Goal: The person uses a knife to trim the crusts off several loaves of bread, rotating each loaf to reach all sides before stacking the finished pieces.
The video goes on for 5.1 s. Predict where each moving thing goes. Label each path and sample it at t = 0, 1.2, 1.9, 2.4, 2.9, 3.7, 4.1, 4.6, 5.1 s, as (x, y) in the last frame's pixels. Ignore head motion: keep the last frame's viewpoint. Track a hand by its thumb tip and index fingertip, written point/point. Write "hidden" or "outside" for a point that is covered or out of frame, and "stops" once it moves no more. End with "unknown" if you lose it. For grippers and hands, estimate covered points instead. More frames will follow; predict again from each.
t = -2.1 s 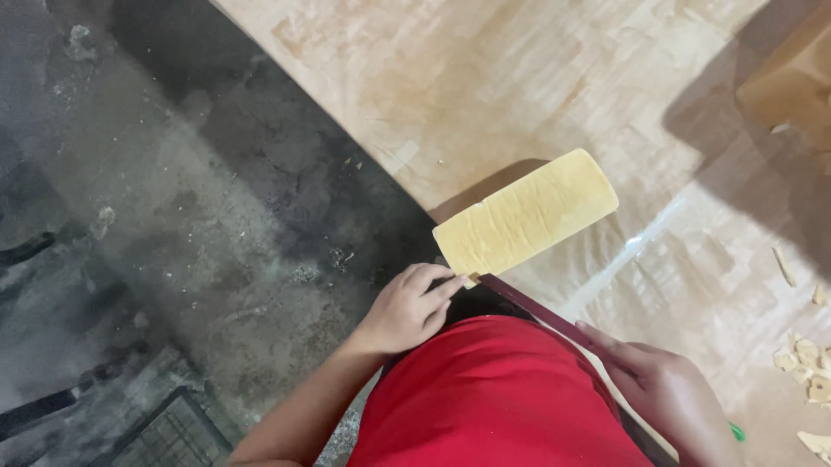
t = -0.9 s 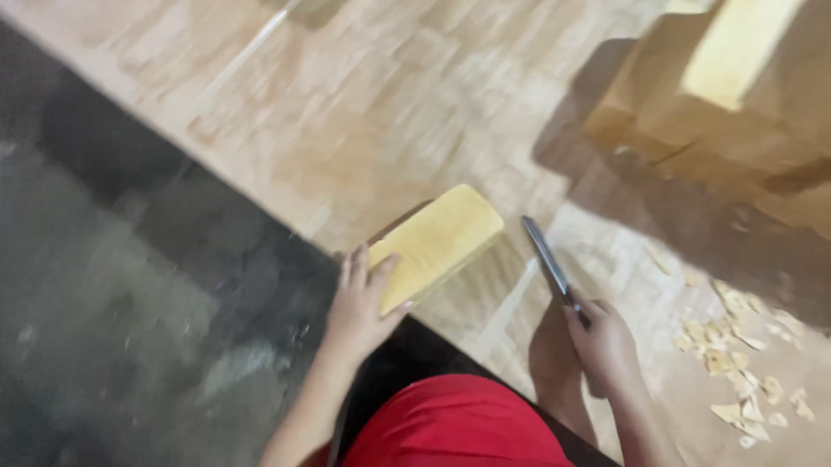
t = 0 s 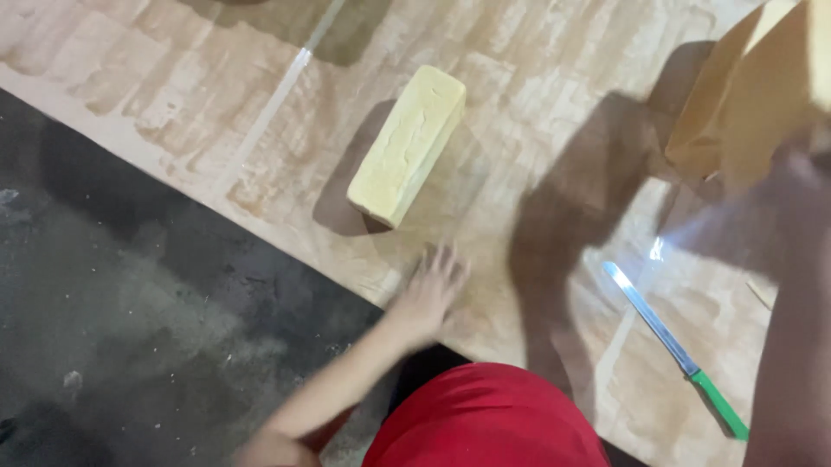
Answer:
long knife with green handle: (675, 350) (689, 458) (704, 457) (782, 463) outside outside outside outside outside
pale yellow bread loaf: (789, 91) (664, 414) (669, 426) (649, 431) (452, 352) outside outside outside outside
left hand: (458, 310)/(463, 260) (610, 414)/(593, 321) (606, 427)/(592, 332) (577, 415)/(555, 323) (384, 362)/(376, 299) (585, 428)/(591, 334) (602, 451)/(595, 341) (606, 464)/(597, 357) outside/(601, 372)
right hand: (773, 157)/(798, 130) outside/(715, 459) outside (737, 459)/(748, 454) (745, 403)/(737, 374) outside outside outside outside

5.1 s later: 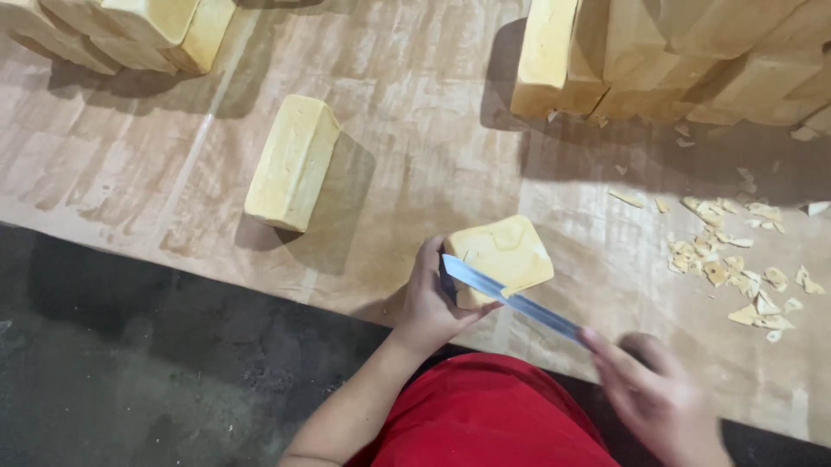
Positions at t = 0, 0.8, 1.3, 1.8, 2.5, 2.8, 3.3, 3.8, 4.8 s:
long knife with green handle: (552, 320) (608, 244) (548, 213) (600, 250) (553, 232) (553, 232) (553, 232) (553, 232) (507, 287)
pale yellow bread loaf: (499, 261) (460, 277) (467, 286) (474, 256) (420, 201) (353, 158) (320, 151) stops
pale yellow bread loaf: hidden hidden hidden hidden hidden hidden outside (463, 32) (464, 235)
left hand: (503, 306)/(457, 237) (494, 271)/(487, 197) (417, 351)/(402, 276) (436, 304)/(402, 259) (399, 242)/(393, 233) (317, 212)/(267, 189) (290, 224)/(261, 200) (364, 317)/(370, 291) (475, 290)/(448, 206)
right hand: (596, 364)/(590, 333) (604, 286)/(608, 261) (552, 254)/(549, 233) (590, 276)/(579, 262) (478, 260)/(489, 225) (349, 197)/(375, 162) (606, 64)/(658, 20) (522, 117)/(541, 80) (549, 320)/(538, 288)

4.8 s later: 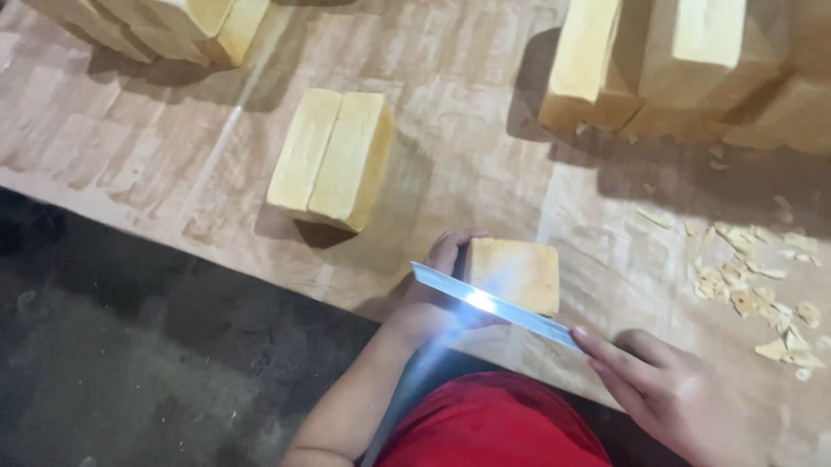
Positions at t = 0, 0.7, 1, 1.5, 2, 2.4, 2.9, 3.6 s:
long knife with green handle: (545, 328) (569, 292) (678, 285) (623, 237) (630, 308) (572, 358) (559, 301) (602, 360)
pale yellow bread loaf: (512, 278) (495, 287) (487, 277) (472, 288) (519, 312) (536, 306) (522, 302) (528, 306)
left hand: (508, 325)/(483, 233) (492, 332)/(468, 242) (485, 321)/(454, 236) (413, 317)/(401, 244) (516, 352)/(511, 244) (518, 341)/(505, 249) (518, 351)/(505, 254) (511, 347)/(498, 256)
right hand: (586, 364)/(576, 330) (612, 335)/(604, 307) (659, 342)/(676, 315) (591, 281)/(586, 265) (664, 362)/(661, 327) (617, 392)/(605, 356) (613, 351)/(605, 318) (632, 391)/(631, 363)

